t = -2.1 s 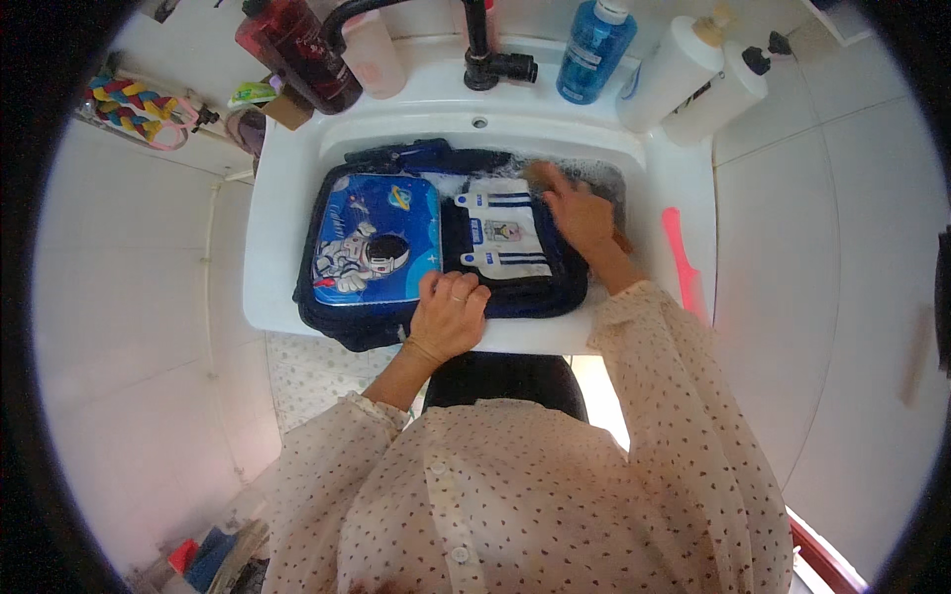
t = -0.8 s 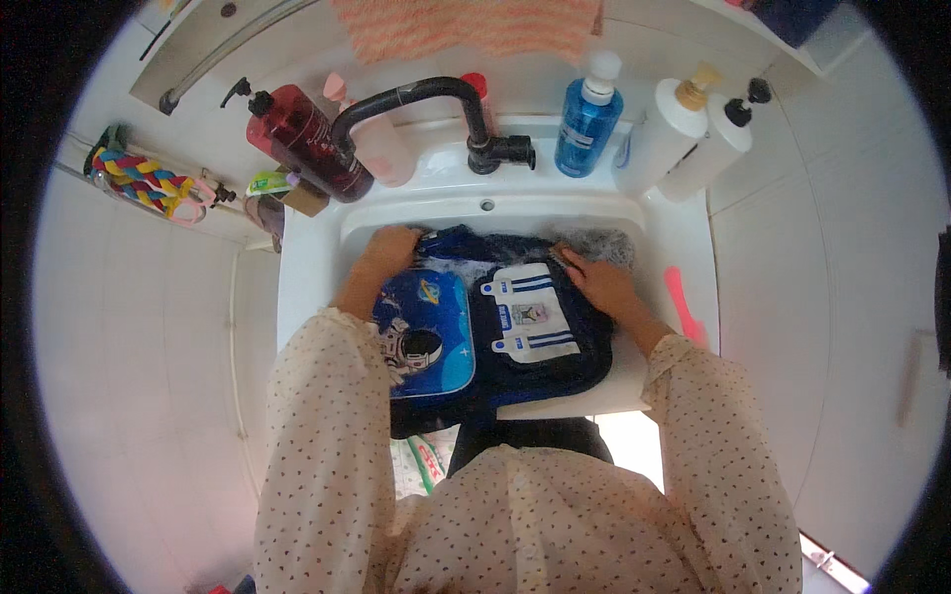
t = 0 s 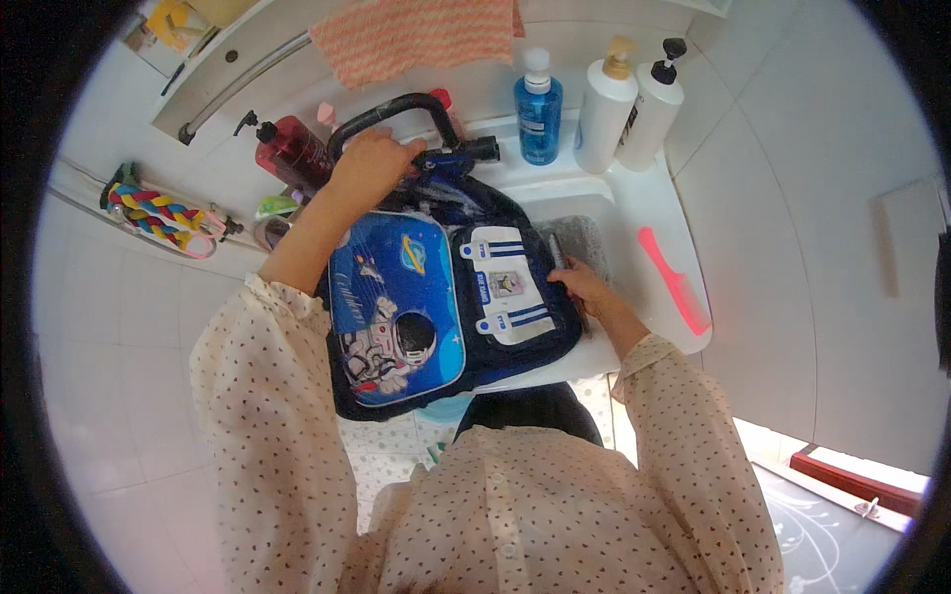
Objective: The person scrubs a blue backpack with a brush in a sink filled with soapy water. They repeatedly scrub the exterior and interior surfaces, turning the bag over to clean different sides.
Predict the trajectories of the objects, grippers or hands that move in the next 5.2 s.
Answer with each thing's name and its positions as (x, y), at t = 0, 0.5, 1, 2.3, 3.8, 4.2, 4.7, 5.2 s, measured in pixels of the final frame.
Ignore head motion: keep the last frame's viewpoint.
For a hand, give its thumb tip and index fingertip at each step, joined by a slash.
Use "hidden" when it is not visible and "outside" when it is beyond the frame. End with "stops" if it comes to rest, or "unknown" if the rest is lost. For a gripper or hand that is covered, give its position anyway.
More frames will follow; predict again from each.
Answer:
blue astronaut backpack: (449, 290) (436, 250) (436, 251) (388, 271) (413, 257) (415, 251) (407, 254) (397, 259)
wooden scrub brush: (568, 279) (564, 286) (571, 270) (520, 246) (581, 286) (571, 326) (486, 283) (432, 283)
left hand: (404, 173)/(405, 154) (405, 159)/(415, 132) (348, 223)/(359, 192) (338, 245)/(308, 217) (351, 215)/(343, 174) (419, 197)/(388, 177) (357, 253)/(324, 265) (339, 275)/(315, 287)
right hand: (543, 278)/(558, 260) (545, 266)/(551, 256) (556, 264)/(565, 246) (518, 264)/(518, 224) (554, 268)/(569, 263) (522, 318)/(547, 311) (458, 282)/(480, 263) (432, 299)/(446, 274)

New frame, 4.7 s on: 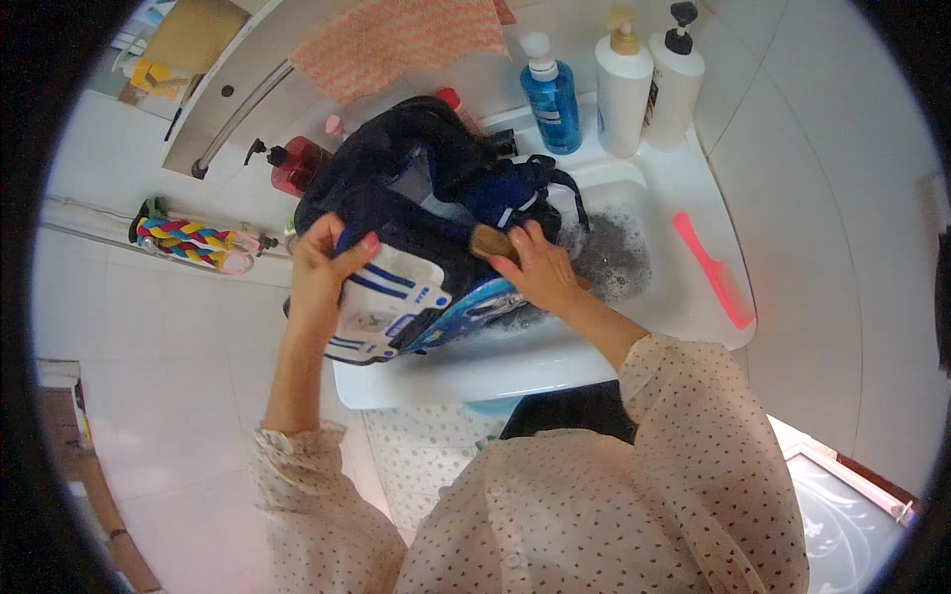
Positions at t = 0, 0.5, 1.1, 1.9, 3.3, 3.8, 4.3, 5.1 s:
blue astronaut backpack: (423, 230) (416, 238) (428, 243) (426, 254) (383, 240) (450, 244) (433, 250) (426, 275)
wooden scrub brush: (513, 254) (459, 261) (549, 267) (609, 274) (566, 294) (627, 276) (473, 222) (629, 267)
left hand: (376, 235)/(345, 251) (361, 260)/(339, 274) (339, 262)/(324, 250) (484, 398)/(447, 381) (457, 234)/(404, 197) (415, 232)/(378, 231) (404, 182)/(391, 220) (346, 224)/(351, 260)
right hand: (485, 257)/(505, 236) (460, 277)/(473, 252) (529, 254)/(549, 266) (537, 275)/(557, 282) (431, 157)/(462, 193) (598, 275)/(598, 249) (514, 271)/(506, 236) (613, 276)/(614, 263)

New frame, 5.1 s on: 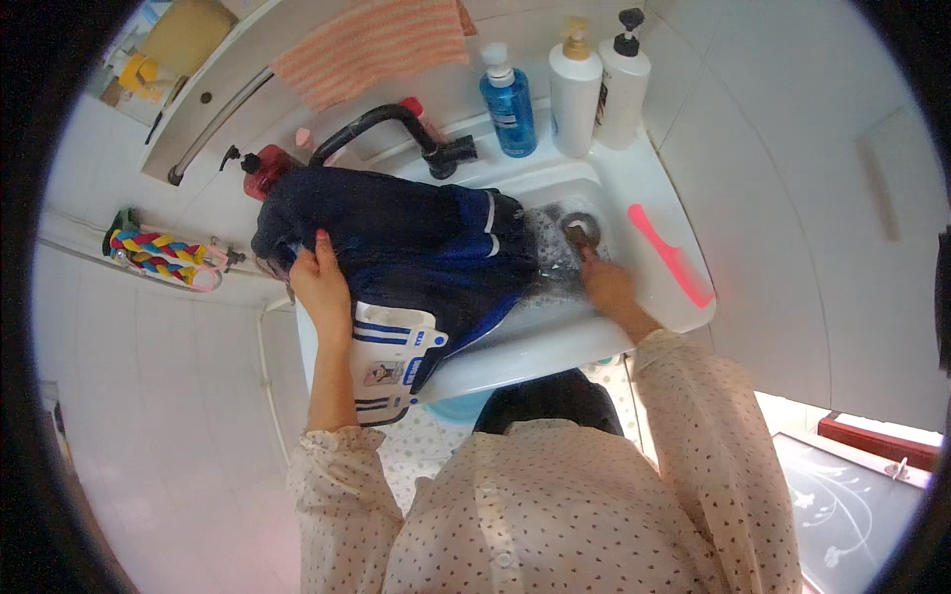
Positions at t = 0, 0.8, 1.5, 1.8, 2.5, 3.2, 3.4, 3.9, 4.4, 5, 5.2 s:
blue astronaut backpack: (401, 275) (410, 281) (390, 281) (387, 281) (385, 273) (375, 283) (383, 278) (390, 272) (384, 269) (379, 287) (389, 281)
wooden scrub brush: (588, 255) (540, 287) (515, 259) (497, 270) (509, 260) (499, 256) (513, 239) (529, 255) (496, 268) (520, 267) (552, 272)
left hand: (323, 230)/(328, 265) (349, 247)/(326, 255) (462, 217)/(458, 229) (458, 219)/(454, 230) (461, 220)/(468, 229) (472, 229)/(441, 236) (472, 221)/(443, 237) (467, 216)/(459, 231) (464, 210)/(443, 229) (473, 222)/(446, 243) (466, 217)/(461, 222)
right hand: (574, 265)/(574, 253) (532, 276)/(530, 263) (516, 276)/(519, 257) (497, 279)/(503, 260) (497, 276)/(500, 265) (496, 269)/(500, 255) (494, 261)/(498, 247) (521, 265)/(526, 254) (489, 279)/(493, 269) (506, 278)/(512, 269) (535, 264)/(536, 258)

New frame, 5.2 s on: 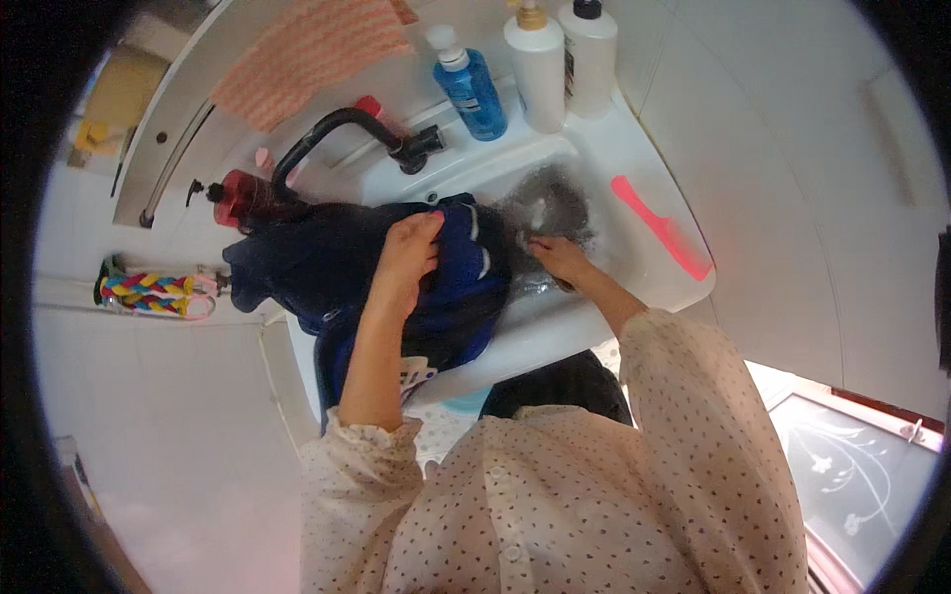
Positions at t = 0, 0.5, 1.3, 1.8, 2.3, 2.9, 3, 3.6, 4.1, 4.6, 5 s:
blue astronaut backpack: (369, 290) (379, 307) (400, 328) (428, 335) (420, 331) (402, 316) (393, 316) (403, 297) (388, 313) (397, 315) (386, 319)
wooden scrub brush: (542, 255) (482, 293) (532, 260) (539, 247) (553, 258) (605, 253) (582, 247) (558, 266) stops
left hand: (439, 212)/(437, 217) (328, 256)/(283, 221) (471, 282)/(437, 278) (483, 291)/(452, 289) (450, 269)/(421, 266) (436, 227)/(395, 226) (434, 220)/(392, 217) (416, 224)/(380, 221) (444, 262)/(409, 261) (444, 260)/(416, 251) (428, 240)/(390, 239)
right hand: (523, 249)/(525, 242) (481, 293)/(482, 269) (495, 251)/(504, 245) (531, 252)/(538, 251) (564, 259)/(570, 269) (604, 265)/(607, 259) (586, 259)/(591, 248) (542, 213)/(537, 196) (502, 231)/(503, 223) (515, 245)/(514, 234) (511, 223)/(502, 217)

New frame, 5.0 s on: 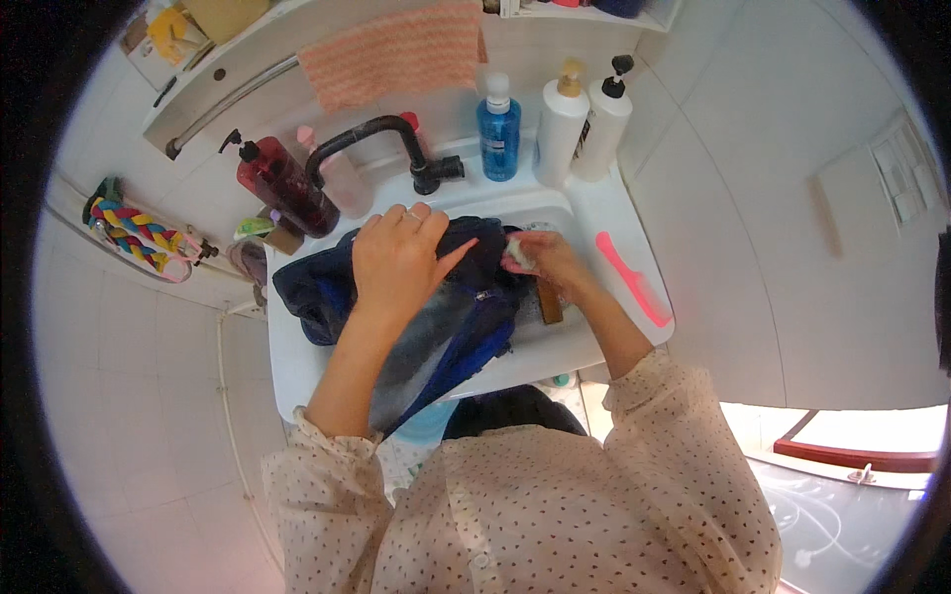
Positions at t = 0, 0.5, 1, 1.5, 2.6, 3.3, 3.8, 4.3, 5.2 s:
blue astronaut backpack: (409, 304) (411, 304) (411, 299) (409, 302) (404, 309) (455, 335) (456, 332) (449, 345) (404, 355)
wooden scrub brush: (548, 298) (548, 298) (548, 298) (548, 298) (530, 313) (554, 292) hidden hidden (498, 312)
left hand: (463, 245)/(433, 234) (470, 239)/(432, 231) (468, 239)/(432, 227) (472, 239)/(434, 229) (459, 281)/(442, 269) (425, 434)/(426, 363) (371, 334)/(382, 338) (389, 375)/(349, 361) (362, 393)/(320, 385)
right hand: (514, 255)/(505, 248) (526, 251)/(516, 236) (507, 230)/(504, 251) (523, 224)/(516, 237) (523, 302)/(515, 299) (540, 292)/(543, 294) (541, 306)/(544, 306) (525, 298)/(533, 289) (500, 315)/(501, 312)

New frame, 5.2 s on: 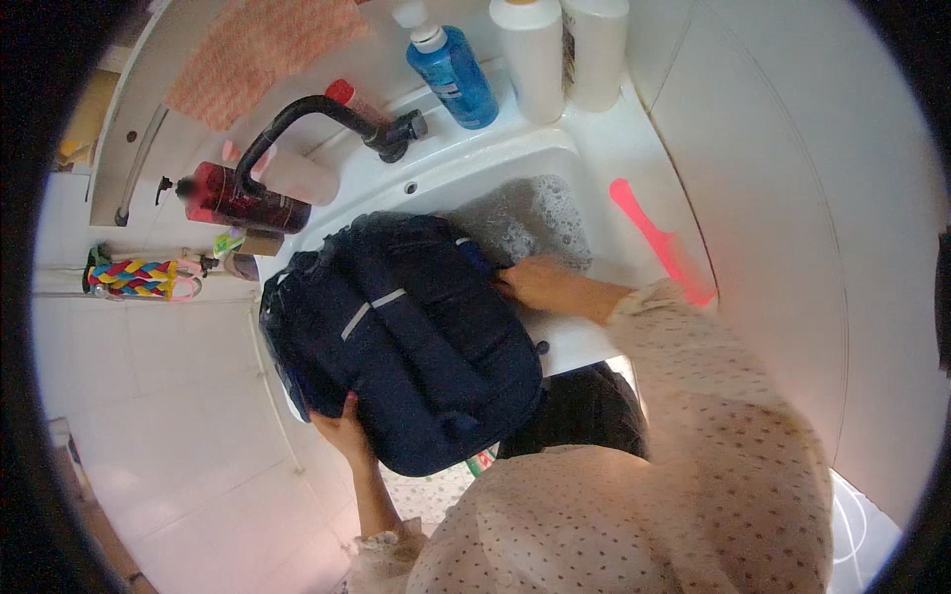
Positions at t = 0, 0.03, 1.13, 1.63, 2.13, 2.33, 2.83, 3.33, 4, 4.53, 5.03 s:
blue astronaut backpack: (401, 342) (402, 338) (404, 336) (405, 334) (399, 328) (395, 325) (380, 319) (401, 290) (397, 339) (396, 339) (408, 337)
wooden scrub brush: (508, 279) (513, 272) hidden hidden hidden (525, 277) (559, 235) (559, 252) (558, 281) (600, 269) (600, 269)
left hand: (358, 391)/(319, 384) (353, 392)/(316, 386) (361, 382)/(330, 364) (358, 387)/(332, 371) (351, 372)/(330, 357) (334, 364)/(321, 349) (278, 341)/(303, 332) (293, 308)/(323, 305) (291, 361)/(319, 352) (292, 361)/(319, 351) (304, 352)/(332, 346)
right hand: (508, 285)/(513, 278) (514, 287)/(519, 278) (482, 282)/(486, 282) (481, 237)/(470, 255) (480, 287)/(488, 277) (538, 293)/(536, 282) (563, 258)/(566, 248) (468, 229)/(471, 228) (590, 316)/(580, 290) (463, 266)/(461, 264) (483, 282)/(480, 280)

